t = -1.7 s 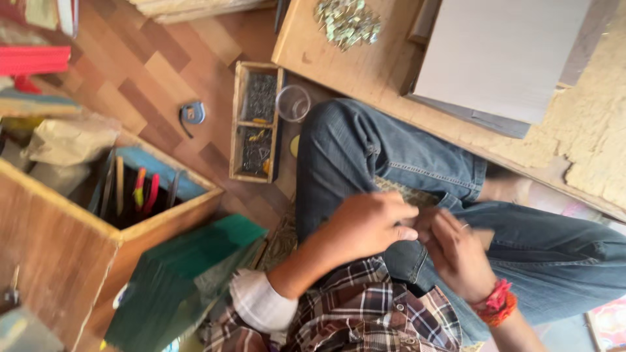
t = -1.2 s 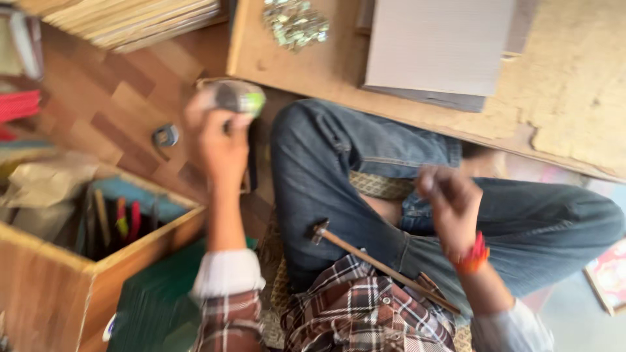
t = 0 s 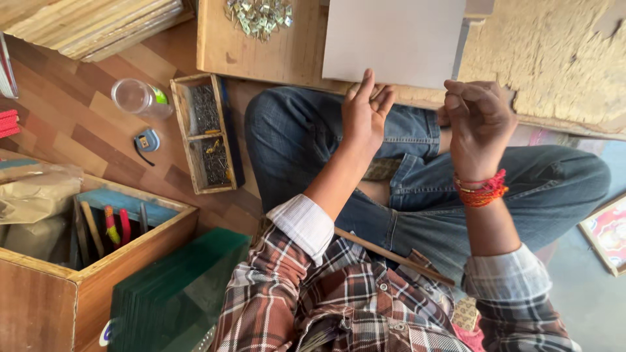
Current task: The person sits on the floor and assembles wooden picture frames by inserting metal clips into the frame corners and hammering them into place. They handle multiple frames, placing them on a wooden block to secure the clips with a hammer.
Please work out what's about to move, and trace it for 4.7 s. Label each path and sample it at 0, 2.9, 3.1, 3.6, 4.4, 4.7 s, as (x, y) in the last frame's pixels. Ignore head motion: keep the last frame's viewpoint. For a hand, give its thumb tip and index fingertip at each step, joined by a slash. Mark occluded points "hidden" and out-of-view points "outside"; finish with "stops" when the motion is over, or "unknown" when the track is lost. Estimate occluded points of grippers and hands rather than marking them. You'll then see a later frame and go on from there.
small wooden-handled hammer: (381, 251) (381, 251) (381, 251) (381, 251) (449, 125) (448, 88)
wooden picture frame with green deity print: (393, 34) hidden outside (398, 20) (410, 19) (409, 18)
left hand: (371, 73)/(376, 71) (217, 104)/(215, 103) (210, 100)/(206, 101) (324, 57)/(322, 40) (396, 47)/(392, 44) (400, 44)/(392, 37)

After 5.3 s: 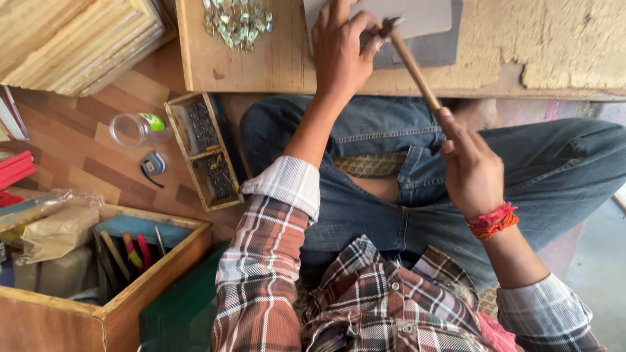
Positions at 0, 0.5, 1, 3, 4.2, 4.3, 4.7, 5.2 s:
small wooden-handled hammer: (426, 90) (479, 92) (426, 79) (461, 98) stops
wooden picture frame with green deity print: (386, 10) (389, 23) (390, 10) outside stops
small metal hanger clip: hidden hidden hidden hidden (403, 145) (411, 149) (427, 149) (444, 146)
left hand: (383, 40)/(374, 34) (366, 34)/(369, 8) (365, 37)/(368, 7) outside (398, 139)/(397, 130) (403, 144)/(402, 137) (419, 155)/(419, 140) (436, 151)/(417, 147)
right hand: (453, 140)/(452, 112) (472, 147)/(488, 125) (456, 145)/(453, 118) (282, 32)/(270, 25) (397, 152)/(416, 139) (404, 157)/(421, 139) (432, 155)/(436, 142) (448, 144)/(455, 140)

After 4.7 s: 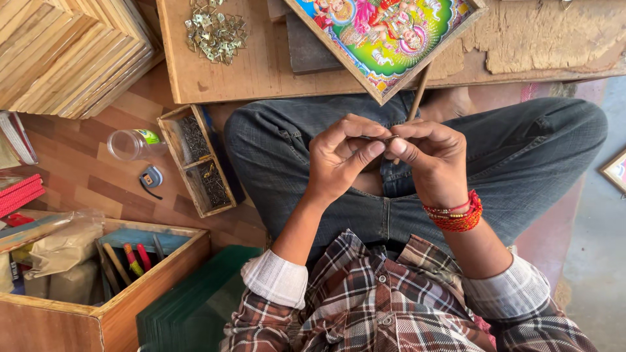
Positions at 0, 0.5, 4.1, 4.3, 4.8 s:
wooden picture frame with green deity print: (383, 24) (383, 24) outside outside (406, 6)
small metal hanger clip: (388, 139) (402, 135) hidden hidden hidden
left hand: (380, 145)/(379, 131) (394, 139)/(376, 137) outside outside outside
right hand: (396, 144)/(398, 132) (408, 132)/(414, 129) outside outside (494, 1)/outside

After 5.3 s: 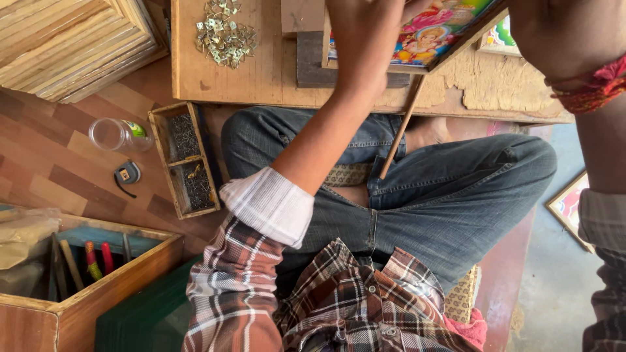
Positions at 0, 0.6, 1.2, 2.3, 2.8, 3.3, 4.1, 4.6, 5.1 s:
small wooden-handled hammer: (409, 110) (409, 110) (409, 110) (409, 110) (422, 89) (415, 73) (402, 86) (413, 69) (412, 112)
wooden picture frame with green deity print: (425, 31) (407, 17) outside (352, 32) (362, 34) (347, 34) (361, 25) stops
left hand: outside (191, 137)/(187, 131) (195, 140)/(194, 136) (221, 77)/(214, 72) (366, 53)/(359, 49) (367, 52)/(357, 47) (349, 58)/(352, 15) (350, 57)/(342, 10) (338, 54)/(331, 5)
right hand: (531, 10)/outside (525, 4)/outside outside (392, 138)/(426, 108) (424, 149)/(435, 123) (428, 140)/(432, 112) (415, 150)/(411, 122) (425, 145)/(426, 117) (412, 165)/(416, 137)

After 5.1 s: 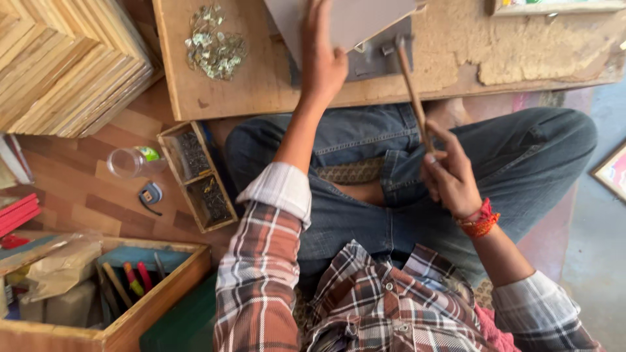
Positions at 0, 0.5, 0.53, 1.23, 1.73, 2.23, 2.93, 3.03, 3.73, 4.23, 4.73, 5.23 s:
small wooden-handled hammer: (416, 106) (270, 233) stops
wooden picture frame with green deity print: (344, 18) outside outside outside outside stops
wooden picture frame with blue and red deity print: hidden hidden hidden hidden hidden outside (47, 40) (109, 40) (295, 55) (327, 56) (307, 66) (302, 62)
small metal hanger clip: hidden hidden hidden hidden hidden hidden hidden outside outside outside (292, 2) hidden
left hand: (334, 45)/outside (298, 53)/(270, 38) (299, 54)/(274, 38) outside unknown
right hand: (427, 154)/(429, 123) (364, 62)/(376, 6) (362, 62)/(375, 7) outside (418, 18)/(419, 7) (244, 50)/(229, 45) (250, 11)/outside outside outside outside outside outside/(303, 2)

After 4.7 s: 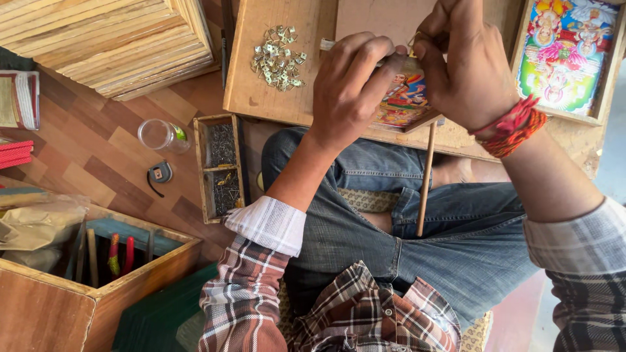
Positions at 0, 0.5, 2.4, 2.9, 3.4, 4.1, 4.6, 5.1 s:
small wooden-handled hammer: (427, 168) (427, 168) (427, 168) (427, 168) (442, 137) (474, 80) (506, 78) (497, 78)
wooden picture frame with blue and red deity print: (401, 93) (399, 89) hidden (390, 64) (404, 73) (401, 79) stops
small metal hanger clip: (413, 45) hidden hidden (400, 89) stops
left hand: (394, 72)/(399, 53) (394, 63)/(401, 40) (229, 143)/(225, 142) (226, 125)/(219, 122) (392, 82)/(387, 78) (393, 89)/(388, 83) (383, 86)/(386, 72) (380, 89)/(389, 71)
right hand: (422, 41)/(440, 24) (428, 45)/(421, 47) unknown

